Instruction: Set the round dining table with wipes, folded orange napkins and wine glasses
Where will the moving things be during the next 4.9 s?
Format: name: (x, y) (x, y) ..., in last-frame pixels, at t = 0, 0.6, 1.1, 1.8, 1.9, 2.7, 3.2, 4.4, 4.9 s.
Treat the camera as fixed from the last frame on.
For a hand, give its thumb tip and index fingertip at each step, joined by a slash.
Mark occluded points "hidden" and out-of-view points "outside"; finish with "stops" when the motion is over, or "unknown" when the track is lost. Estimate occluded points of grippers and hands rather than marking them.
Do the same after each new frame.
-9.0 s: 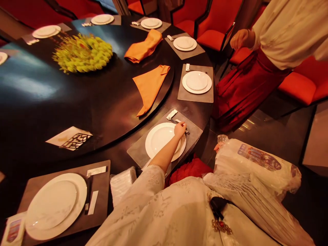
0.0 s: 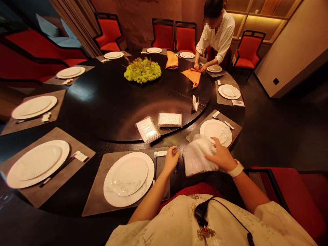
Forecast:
plastic bag of wet wipe packets: (200, 156) (196, 165) (199, 172) (200, 170) (201, 171) (199, 165) (200, 165) (193, 164) (191, 165)
left hand: (180, 149)/(178, 148) (188, 151)/(188, 152) (192, 156)/(192, 159) (196, 167)/(196, 170) (196, 168)/(195, 170) (201, 184)/(195, 186) (203, 178)/(194, 184) (202, 183)/(195, 185) (190, 177)/(183, 184)
right hand: (206, 155)/(209, 140) (194, 154)/(193, 146) (192, 161)/(194, 160) (199, 171)/(198, 170) (200, 173)/(199, 170) (201, 186)/(201, 180) (207, 180)/(210, 180) (197, 181)/(200, 177) (201, 165)/(207, 170)

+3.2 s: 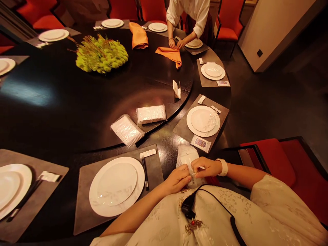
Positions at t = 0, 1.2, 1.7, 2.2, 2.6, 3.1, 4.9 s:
plastic bag of wet wipe packets: (188, 163) (181, 161) (178, 164) (181, 171) (177, 165) (172, 166) (170, 161)
slim white sachet: hidden hidden hidden hidden (146, 161) (139, 170) (142, 180)
left hand: (191, 177)/(184, 182) (192, 179)/(186, 182) (177, 179)/(172, 186) (185, 156)/(187, 156) (144, 150)/(146, 153) (148, 175)/(150, 173) unknown
right hand: (195, 178)/(199, 175) (186, 179)/(190, 173) (188, 163)/(195, 165) (178, 163)/(180, 163) (179, 171)/(181, 169) (176, 176)/(183, 173) (169, 188)/(179, 180)

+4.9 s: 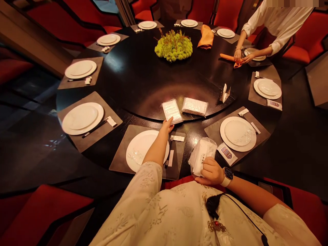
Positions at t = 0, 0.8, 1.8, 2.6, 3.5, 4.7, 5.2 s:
plastic bag of wet wipe packets: (203, 156) (199, 133) (205, 148) (201, 139) stops
clear pack of slim white sachets: hidden (162, 120) (179, 132) (203, 165) (215, 154) (210, 167) (209, 167)
right hand: (196, 178)/(204, 177) (204, 102)/(209, 115) (200, 173)/(202, 177) (207, 143)/(205, 143) (215, 167)/(212, 161) (216, 146)/(217, 153) (217, 146)/(219, 152)

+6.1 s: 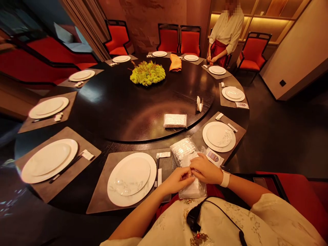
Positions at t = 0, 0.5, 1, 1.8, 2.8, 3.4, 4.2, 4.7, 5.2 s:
plastic bag of wet wipe packets: (183, 149) (183, 149) (183, 149) (183, 149) (188, 157) (187, 159) (186, 164) (188, 165) (180, 175)
clear pack of slim white sachets: (193, 179) (187, 172) (188, 174) (187, 173) (178, 182) (173, 189) (167, 190) (164, 191) (138, 187)
left hand: (195, 178)/(187, 180) (190, 195)/(181, 198) (184, 191)/(175, 195) (185, 198)/(173, 201) (174, 199)/(160, 211) (170, 197)/(158, 209) (168, 194)/(156, 203) (163, 194)/(151, 203) (132, 199)/(118, 217)
right hand: (192, 173)/(191, 173) (189, 191)/(189, 192) (195, 187)/(195, 189) (202, 181)/(201, 185) (204, 175)/(201, 165) (200, 168)/(205, 165) (195, 196)/(187, 174) (193, 186)/(191, 184) (193, 172)/(196, 176)

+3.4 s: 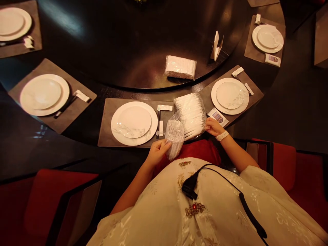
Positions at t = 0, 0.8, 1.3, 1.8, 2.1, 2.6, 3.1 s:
plastic bag of wet wipe packets: (190, 115) (188, 119) (191, 121) (181, 127) (187, 130) (187, 135) (183, 133)
clear pack of slim white sachets: (174, 137) (168, 138) (165, 138) (136, 128) (156, 128) stops
left hand: (171, 143)/(159, 151) (169, 141)/(157, 146) (164, 140)/(152, 146) (130, 137)/(120, 150) (148, 132)/(137, 142) (149, 132)/(135, 140) (148, 131)/(135, 139)
right hand: (203, 125)/(209, 123) (195, 147)/(189, 128) (194, 139)/(192, 138) (197, 125)/(200, 130) (204, 132)/(202, 131) (201, 151)/(197, 129) (199, 138)/(191, 130)

